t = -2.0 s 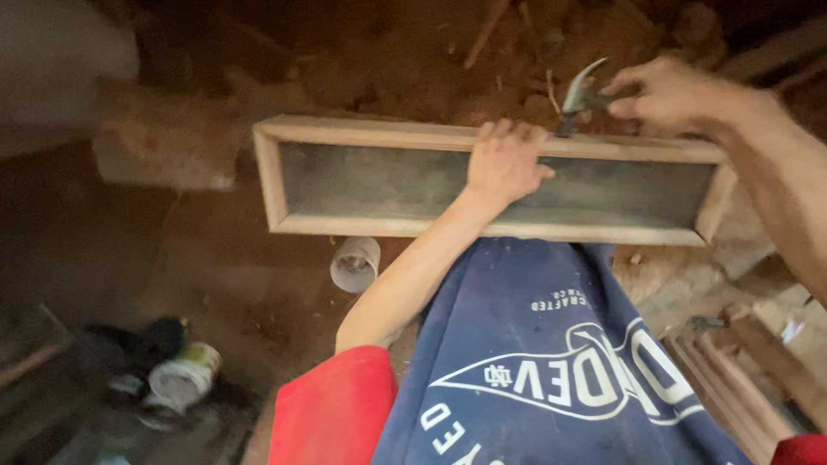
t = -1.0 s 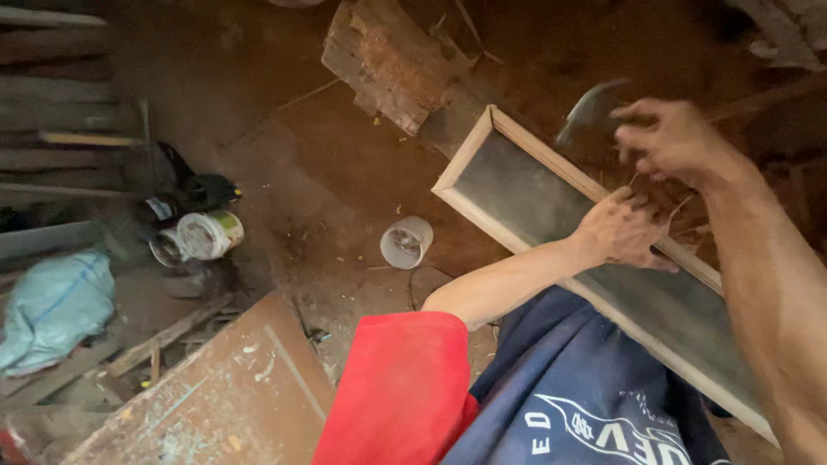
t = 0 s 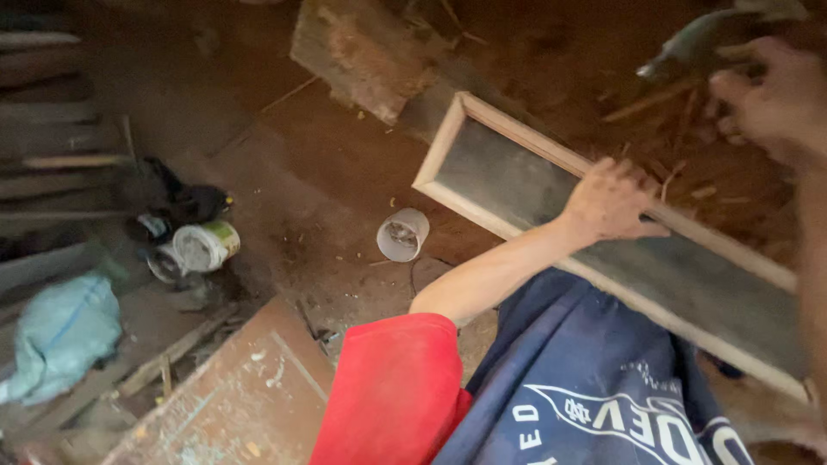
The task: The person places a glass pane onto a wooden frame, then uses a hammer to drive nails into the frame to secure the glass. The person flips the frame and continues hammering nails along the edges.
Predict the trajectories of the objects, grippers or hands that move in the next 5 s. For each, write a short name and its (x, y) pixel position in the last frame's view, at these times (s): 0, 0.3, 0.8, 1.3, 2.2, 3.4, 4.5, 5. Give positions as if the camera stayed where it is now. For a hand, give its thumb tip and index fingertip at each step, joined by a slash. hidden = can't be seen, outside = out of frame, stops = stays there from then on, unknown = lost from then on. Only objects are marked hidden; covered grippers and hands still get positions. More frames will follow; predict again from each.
wooden frame with glass pane: (620, 252) (625, 222) (681, 208) (746, 187) (760, 186) (709, 184) (765, 163) (806, 201)
claw hammer: (724, 58) (776, 186) outside (795, 341) outside (796, 350) outside outside
left hand: (664, 234)/(645, 189) (621, 207)/(605, 168) (640, 244)/(644, 157) (667, 252)/(738, 195) (680, 244)/(720, 194) (656, 244)/(712, 200) (676, 235)/(765, 178) (711, 244)/(799, 176)
right hand: (714, 83)/(722, 52) (750, 198)/(746, 176) outside (672, 313)/(670, 316) (823, 307)/(817, 293) (724, 306)/(726, 293) (748, 294)/(768, 295) (765, 305)/(792, 316)

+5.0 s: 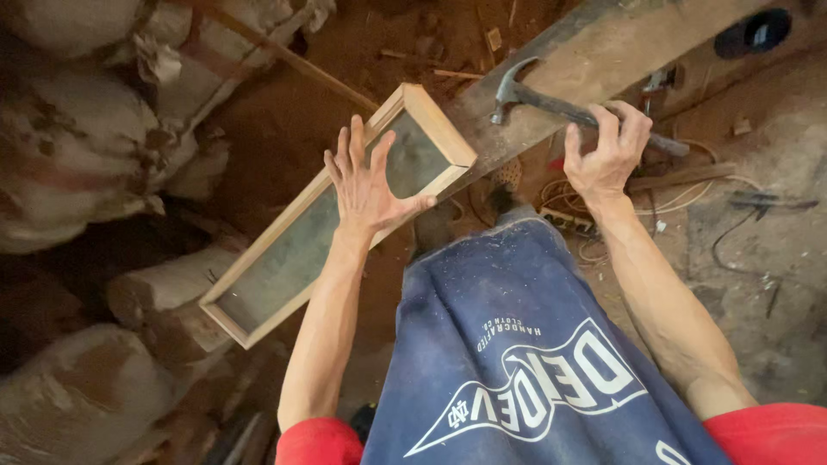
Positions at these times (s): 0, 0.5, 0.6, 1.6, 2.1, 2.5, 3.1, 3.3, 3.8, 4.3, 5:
wooden frame with glass pane: (339, 217) (349, 88) stops
claw hammer: (581, 116) outside stops
blue can of nails: (753, 34) (753, 34) (753, 34) (753, 34) (753, 34) (753, 34) (753, 34) (753, 34) (753, 34) (753, 34) outside
left hand: (436, 204)/(387, 130) (505, 232)/(504, 212) (504, 250)/(506, 230) (465, 334)/(463, 317) (495, 314)/(494, 296) (505, 272)/(501, 255) (620, 164)/(612, 153) (690, 121)/(677, 113) outside (764, 110)/(748, 115) outside
right hand: (572, 128)/(594, 108) (573, 216)/(580, 209) (554, 237)/(560, 230) (477, 353)/(476, 350) (487, 339)/(483, 337) (490, 340)/(484, 338) (631, 205)/(627, 206) (724, 129)/(724, 125) (805, 54)/(796, 53) (759, 86)/(769, 74) outside

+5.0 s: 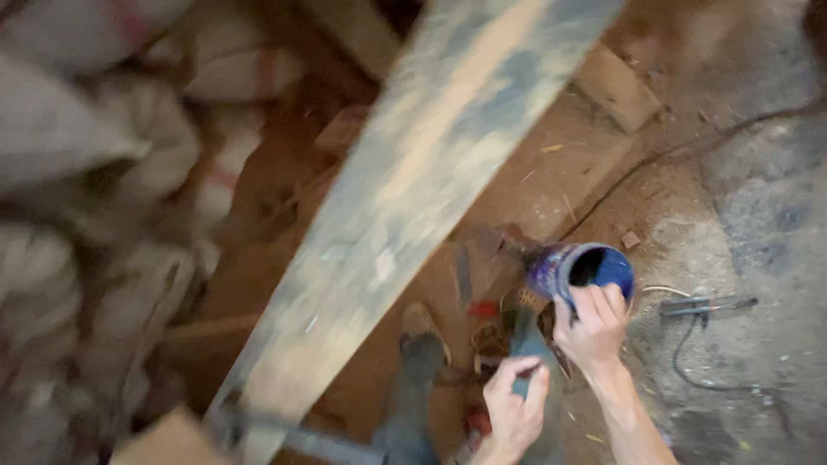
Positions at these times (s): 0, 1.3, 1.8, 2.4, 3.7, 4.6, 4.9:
wooden frame with glass pane: (168, 443) (168, 443) (168, 443) (168, 443) outside outside outside
claw hammer: (291, 437) (291, 437) (291, 437) (291, 437) outside outside outside
blue can of nails: (581, 275) (404, 365) outside outside stops
metal nail: hidden hidden (349, 414) outside outside hidden hidden
left hand: (543, 370)/(537, 363) (334, 459)/(343, 408) (324, 459)/(331, 414) outside outside outside outside
right hand: (560, 298)/(567, 295) (411, 323)/(418, 309) (365, 428)/(371, 409) outside outside outside outside

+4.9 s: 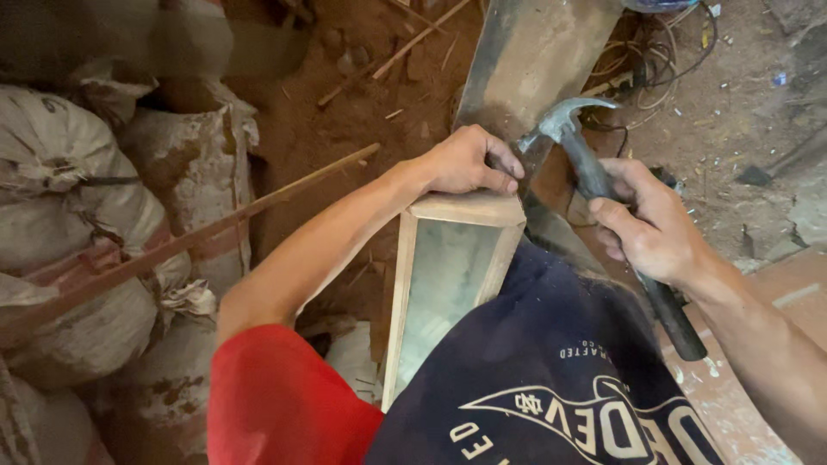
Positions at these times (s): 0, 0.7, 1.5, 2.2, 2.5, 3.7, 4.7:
wooden frame with glass pane: (448, 297) (432, 266) (368, 273) (391, 259) (389, 267) (401, 248) (393, 252)
claw hammer: (614, 213) (565, 169) (481, 106) (533, 100) (528, 86) (641, 24) (616, 62)
left hand: (510, 190)/(518, 174) (385, 96)/(372, 70) (309, 223)/(313, 208) (360, 165)/(365, 152) (361, 183)/(368, 171) (407, 95)/(405, 80) (416, 88)/(406, 74)
right hand: (594, 205)/(589, 173) (528, 216)/(520, 156) (468, 139)/(449, 106) (486, 155)/(506, 111) (478, 132)/(493, 91) outside (593, 1)/outside

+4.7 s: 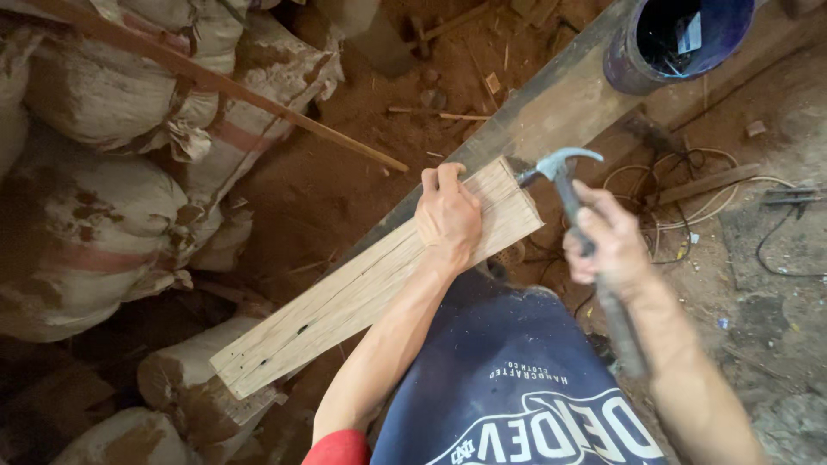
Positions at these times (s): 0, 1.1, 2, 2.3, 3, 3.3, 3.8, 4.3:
wooden frame with glass pane: (375, 278) (345, 300) (428, 264) (426, 260) (405, 272) (388, 281) (389, 277) (383, 279)
claw hammer: (592, 245) (582, 265) (615, 279) (611, 282) (621, 286) (631, 269) (643, 264) (693, 234)
metal nail: hidden (510, 168) hidden hidden (525, 204) stops
left hand: (458, 180)/(458, 168) (509, 169)/(513, 162) (530, 209)/(528, 208) (530, 216)/(524, 212) (535, 257)/(493, 169) (524, 249)/(480, 174) stops
right hand: (594, 200)/(583, 171) (577, 245)/(587, 207) (611, 251)/(604, 220) (618, 251)/(606, 219) (626, 252)/(624, 220) (631, 240)/(626, 210) (645, 224)/(633, 192) (686, 205)/(685, 184)

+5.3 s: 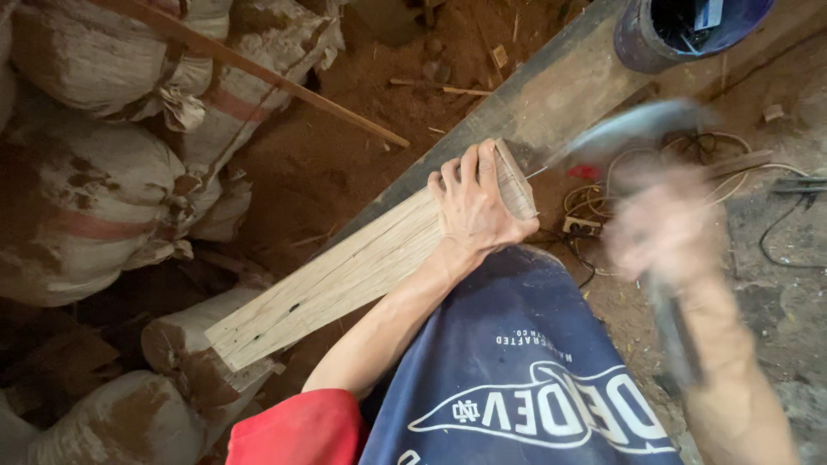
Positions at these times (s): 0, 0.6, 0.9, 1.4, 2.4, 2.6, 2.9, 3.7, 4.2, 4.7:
claw hammer: (656, 232) (724, 201) (722, 200) (635, 243) (704, 211) (641, 245) (638, 247) (695, 206) (658, 235) (655, 222)
left hand: (526, 220)/(487, 143) (526, 215)/(492, 143) (527, 216)/(491, 139) (527, 213)/(495, 136) (503, 159)/(492, 144) (500, 157)/(492, 142) (499, 156)/(492, 141) (496, 152)/(492, 144) (498, 148)/(493, 151) (493, 145)/(486, 128)
right hand: (672, 189)/(667, 155) (737, 166)/(743, 135) (734, 166)/(740, 128) (642, 208)/(631, 174) (701, 180)/(693, 149) (644, 207)/(627, 179) (669, 195)/(653, 170) (645, 196)/(630, 172) (656, 200)/(647, 172) (595, 229)/(584, 206)

